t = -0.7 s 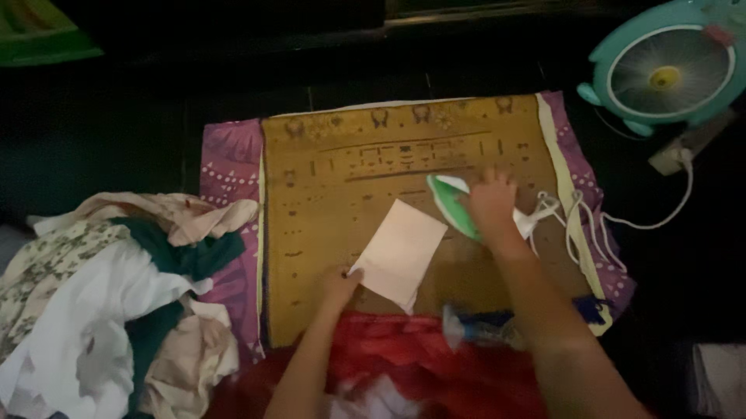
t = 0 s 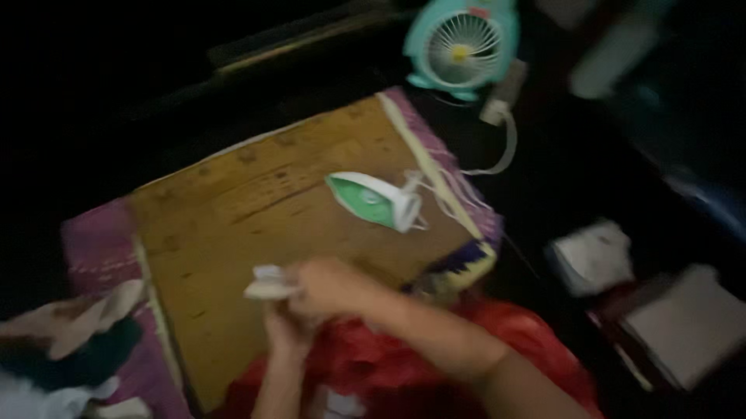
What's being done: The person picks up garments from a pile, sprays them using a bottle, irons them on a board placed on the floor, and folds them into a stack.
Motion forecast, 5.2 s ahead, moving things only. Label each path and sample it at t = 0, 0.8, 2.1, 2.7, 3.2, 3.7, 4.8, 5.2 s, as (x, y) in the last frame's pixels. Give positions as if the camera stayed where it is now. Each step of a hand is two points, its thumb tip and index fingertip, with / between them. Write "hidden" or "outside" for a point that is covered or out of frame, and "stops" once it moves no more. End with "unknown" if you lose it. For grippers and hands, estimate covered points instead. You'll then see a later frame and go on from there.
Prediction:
folded cream cloth: (270, 285) (605, 372) (666, 298) hidden hidden hidden hidden hidden
white garment: (47, 403) (47, 403) (47, 403) (47, 403) outside outside outside outside
dark navy garment: hidden hidden hidden hidden hidden outside outside (157, 275)
left hand: (268, 294)/(292, 279) (527, 324)/(578, 351) (593, 372)/(592, 346) outside outside outside outside outside
right hand: (296, 305)/(287, 287) (672, 362)/(631, 335) (736, 302)/outside outside outside outside/(139, 382) outside (141, 300)/(131, 288)

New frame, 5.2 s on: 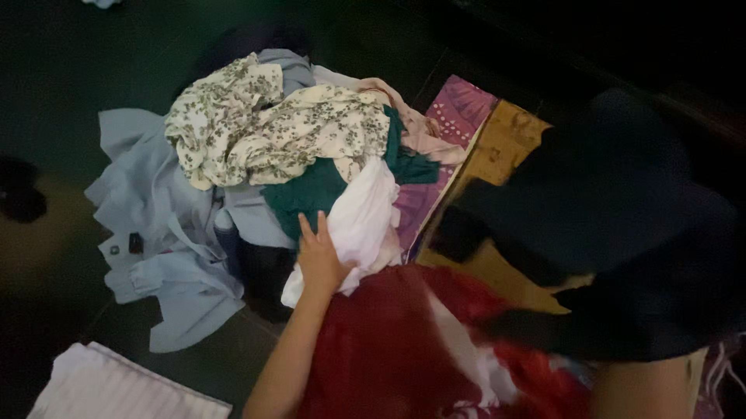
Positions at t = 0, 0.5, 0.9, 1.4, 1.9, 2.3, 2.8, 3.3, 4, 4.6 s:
green and white iron: (685, 317) (685, 317) (685, 317) (685, 317) (674, 324) (744, 361) outside stops
white garment: (356, 227) (293, 136) (356, 220) (435, 213) (565, 285) stops
dark navy garment: (594, 227) (631, 232) (610, 238) (601, 249) (543, 251) (544, 250) (511, 291) (513, 240) (468, 240) (478, 240)
left hand: (353, 262)/(318, 213) (337, 243)/(314, 206) (300, 238)/(323, 218) (425, 255)/(414, 247) (513, 307)/(496, 266) (507, 283)/(499, 273) (562, 293)/(578, 277) (435, 105)/(409, 91) (538, 363)/(536, 350) (520, 307)/(519, 304)
right hand: (560, 227)/(555, 212) (681, 188)/(676, 178) (706, 205)/(698, 196) (660, 250)/(700, 224) (666, 318)/(694, 301) (706, 365)/(723, 340) (560, 306)/(558, 305) (655, 341)/(654, 326) (540, 341)/(549, 335) (556, 332)/(561, 333)

